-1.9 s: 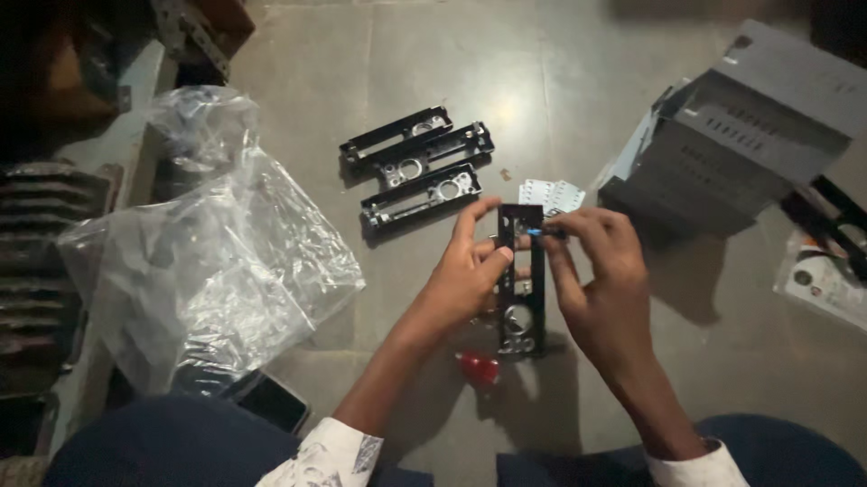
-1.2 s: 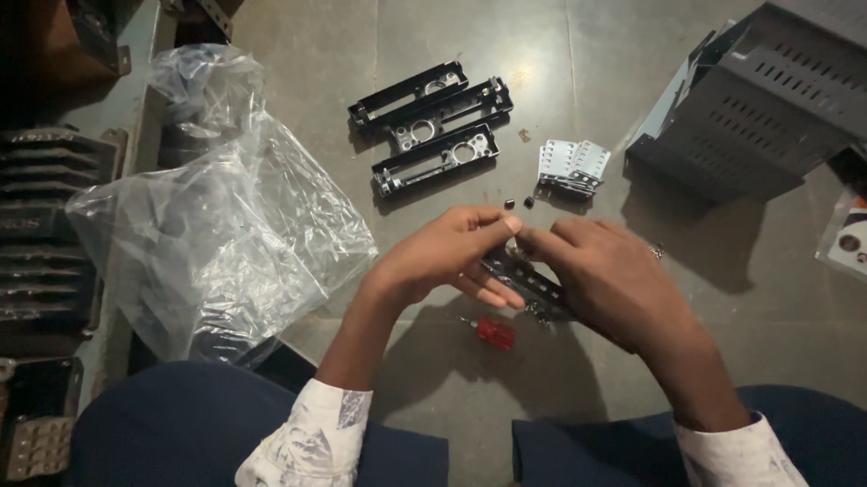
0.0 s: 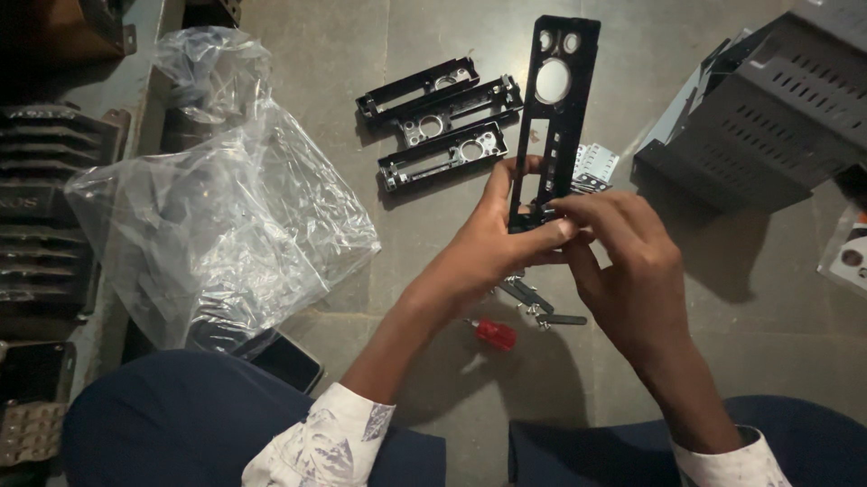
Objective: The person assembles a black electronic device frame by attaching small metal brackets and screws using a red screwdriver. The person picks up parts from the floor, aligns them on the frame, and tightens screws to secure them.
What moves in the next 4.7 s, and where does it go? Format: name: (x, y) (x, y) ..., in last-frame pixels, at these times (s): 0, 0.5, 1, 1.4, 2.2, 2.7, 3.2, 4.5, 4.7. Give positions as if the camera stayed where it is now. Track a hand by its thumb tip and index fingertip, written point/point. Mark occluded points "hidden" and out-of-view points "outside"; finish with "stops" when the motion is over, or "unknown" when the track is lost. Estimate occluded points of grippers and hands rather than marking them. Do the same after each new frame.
black plastic faceplate frame: (553, 124) (559, 139) (541, 133) (474, 90) (494, 141) (532, 171) (573, 160) (678, 175) (686, 176)
small blue and metal switch: (546, 211) (556, 223) (545, 216) hidden hidden (517, 261) (534, 252) (596, 266) (603, 269)
tiny silver screw: hidden hidden hidden hidden (581, 248) (532, 260) (545, 247) hidden hidden
left hand: (567, 227)/(547, 166) (582, 236)/(565, 183) (567, 217)/(547, 171) (516, 165)/(482, 125) (526, 245)/(513, 194) (535, 284)/(534, 226) (558, 275)/(551, 210) (608, 287)/(607, 198) (611, 289)/(612, 200)
right hand: (568, 234)/(568, 203) (583, 239)/(584, 224) (564, 235)/(569, 209) (586, 262)/(582, 254) (586, 262)/(586, 247) (542, 274)/(543, 254) (555, 258)/(554, 238) (624, 251)/(627, 249) (633, 249)/(638, 250)

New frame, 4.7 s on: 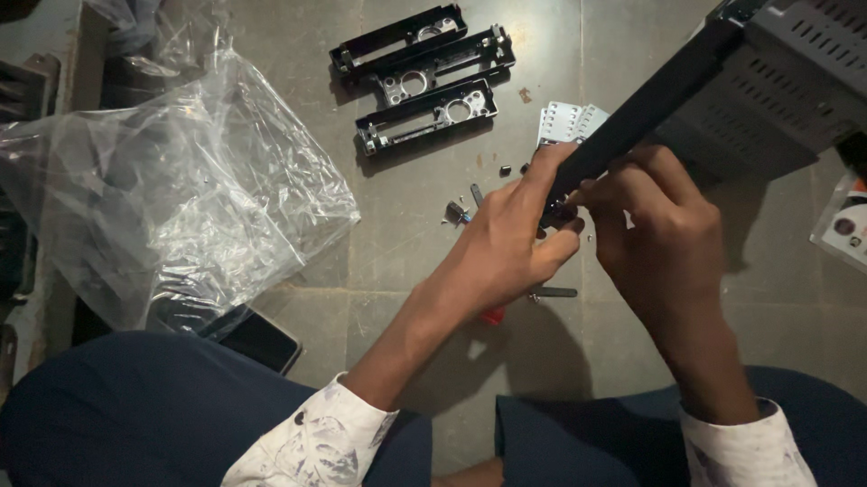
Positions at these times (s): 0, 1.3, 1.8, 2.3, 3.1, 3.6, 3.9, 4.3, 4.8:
black plastic faceplate frame: (639, 112) (615, 119) (507, 106) (526, 104) (573, 117) (581, 121) (583, 128) (584, 137) (592, 142)
stubby red screwdriver: (493, 315) (493, 315) (493, 315) (631, 206) (583, 219) (579, 219) (579, 223) stops
small blue and metal switch: (561, 208) (606, 208) hidden hidden (546, 208) (549, 207) (545, 210) (543, 214) (542, 217)
left hand: (568, 228)/(570, 139) (632, 227)/(605, 179) (545, 174)/(515, 128) (554, 195)/(525, 145) (562, 220)/(539, 159) (560, 221)/(540, 153) (558, 224)/(539, 159) (555, 233)/(541, 162) (556, 235)/(541, 165)
right hand: (589, 188)/(593, 188) (634, 204)/(643, 193) (540, 328)/(546, 298) (630, 232)/(627, 209) (584, 231)/(587, 202) (587, 226)/(586, 215) (606, 217)/(576, 223) (579, 242)/(577, 237) (569, 247)/(583, 239)

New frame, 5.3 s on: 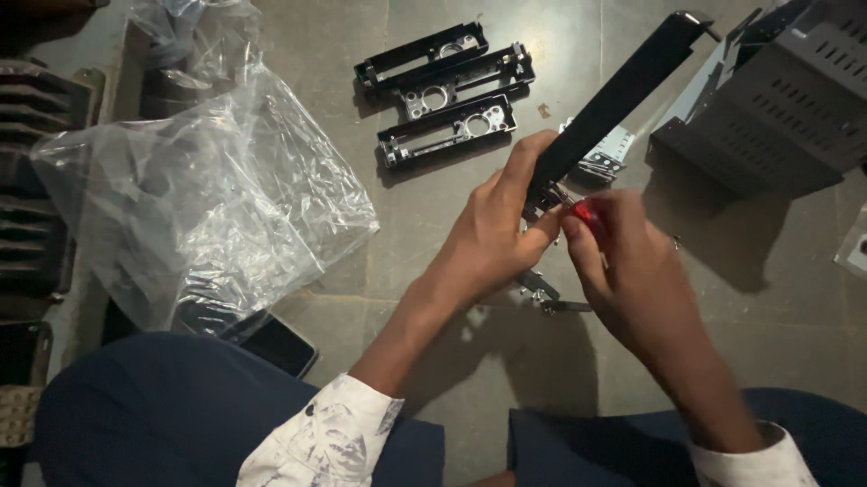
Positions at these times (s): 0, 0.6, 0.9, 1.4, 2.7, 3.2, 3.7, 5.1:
black plastic faceplate frame: (614, 111) (612, 108) (621, 109) (612, 116) (579, 125) (575, 122) (569, 131) (550, 127)
stubby red screwdriver: (585, 214) (582, 212) (585, 227) (566, 228) (539, 232) (538, 233) (526, 223) (496, 220)
left hand: (565, 209)/(553, 127) (557, 209)/(548, 126) (562, 217)/(557, 135) (543, 218)/(546, 138) (507, 218)/(513, 143) (508, 221)/(514, 143) (492, 221)/(503, 145) (478, 215)/(486, 139)
right hand: (570, 226)/(592, 211) (566, 226)/(596, 214) (597, 209)/(572, 235) (567, 217)/(562, 235) (565, 201)/(531, 242) (555, 207)/(526, 250) (511, 227)/(532, 230) (513, 212)/(518, 226)

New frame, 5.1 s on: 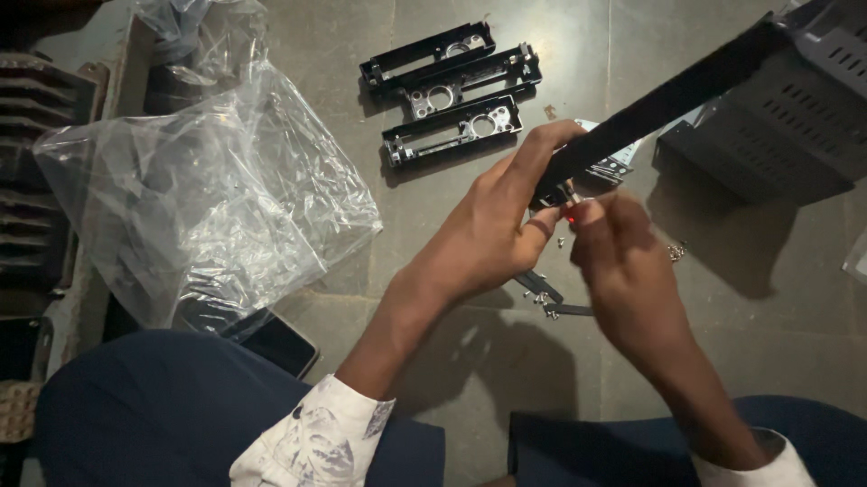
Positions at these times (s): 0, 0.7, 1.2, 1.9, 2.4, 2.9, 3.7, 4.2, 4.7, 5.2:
black plastic faceplate frame: (653, 111) (644, 134) (619, 120) (606, 117) (508, 108) (580, 112) (555, 41) outside outside outside
stubby red screwdriver: (573, 214) (564, 216) (566, 215) (550, 217) (649, 240) (613, 248) (628, 211) (615, 172) (324, 96) outside
small blue and metal switch: hidden hidden hidden hidden (524, 195) (575, 202) (560, 147) hidden hidden hidden
left hand: (556, 208)/(579, 124) (545, 216)/(565, 132) (534, 217)/(548, 136) (533, 212)/(537, 138) (506, 176)/(521, 167) (562, 190)/(573, 177) (539, 125)/(556, 123) (457, 28)/(468, 51) outside unknown
right hand: (598, 205)/(594, 221) (574, 219)/(571, 234) (548, 227)/(583, 212) (568, 204)/(554, 225) (601, 222)/(607, 218) (584, 236)/(591, 199) (577, 191)/(573, 139) (576, 186)/(612, 158) (499, 177)/(504, 143) (274, 164)/(280, 152)

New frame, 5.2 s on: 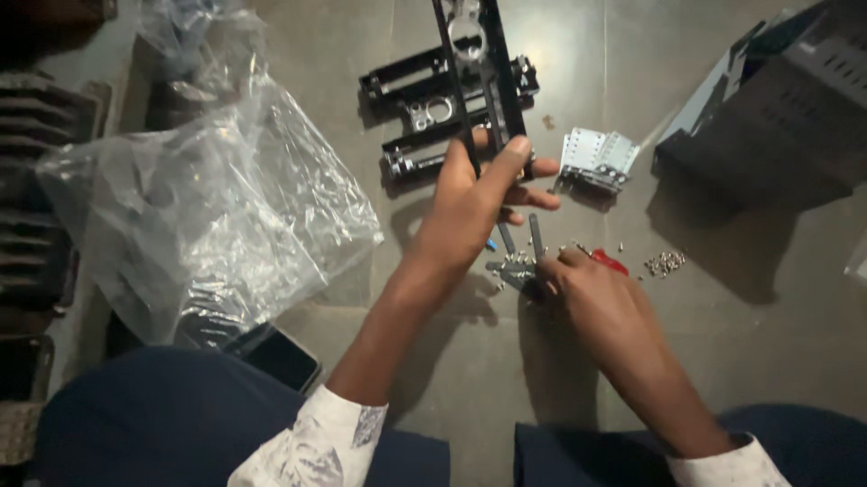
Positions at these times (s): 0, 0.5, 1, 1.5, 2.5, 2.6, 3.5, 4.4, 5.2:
black plastic faceplate frame: (484, 84) outside outside outside outside outside (279, 81) (352, 145) (336, 140)
tiny silver screw: hidden hidden (264, 117) outside (230, 111) (235, 117) (313, 197) hidden hidden
left hand: (519, 145)/(515, 147) (354, 46)/(383, 68) outside outside (148, 54)/(231, 64) (170, 74)/(244, 83) (252, 160)/(299, 150) (326, 208)/(352, 197) (328, 189)/(346, 202)
right hand: (555, 294)/(550, 286) (459, 247)/(471, 218) (268, 131)/(284, 112) outside (235, 118)/(237, 106) (240, 128)/(242, 115) (309, 202)/(319, 196) (355, 237)/(365, 222) (350, 226)/(361, 215)

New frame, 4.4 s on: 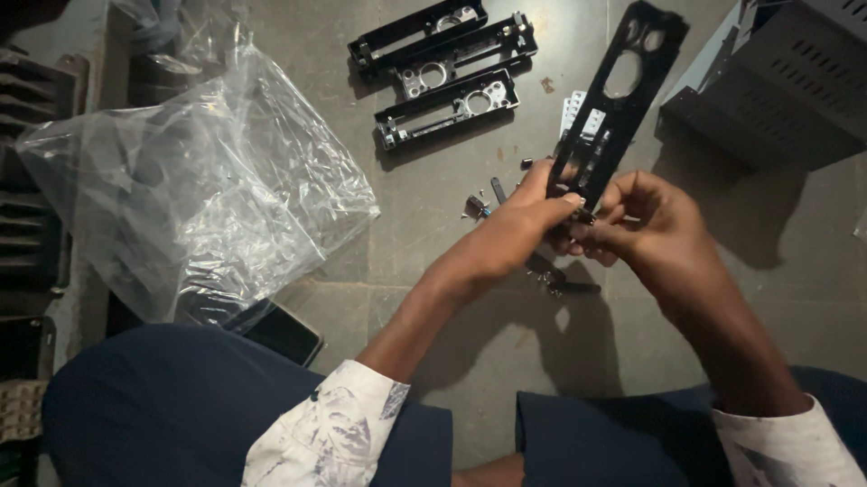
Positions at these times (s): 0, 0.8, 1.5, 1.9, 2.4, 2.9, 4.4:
black plastic faceplate frame: (612, 115) (604, 108) (565, 54) (575, 73) (584, 75) (607, 69) (667, 74)
stubby red screwdriver: (631, 203) (631, 203) (657, 221) (692, 197) (659, 210) (652, 215) (613, 238)
small blue and metal switch: hidden (611, 189) (588, 150) (597, 167) (595, 175) (599, 181) (593, 198)
left hand: (576, 194)/(586, 180) (588, 171)/(601, 186) (595, 179)/(573, 135) (605, 195)/(574, 148) (598, 199)/(570, 144) (595, 204)/(563, 143) (563, 210)/(577, 133)
right hand: (586, 228)/(605, 210) (625, 216)/(628, 203) (649, 245)/(664, 218) (692, 226)/(695, 184) (655, 243)/(663, 192) (647, 233)/(651, 196) (624, 217)/(616, 271)

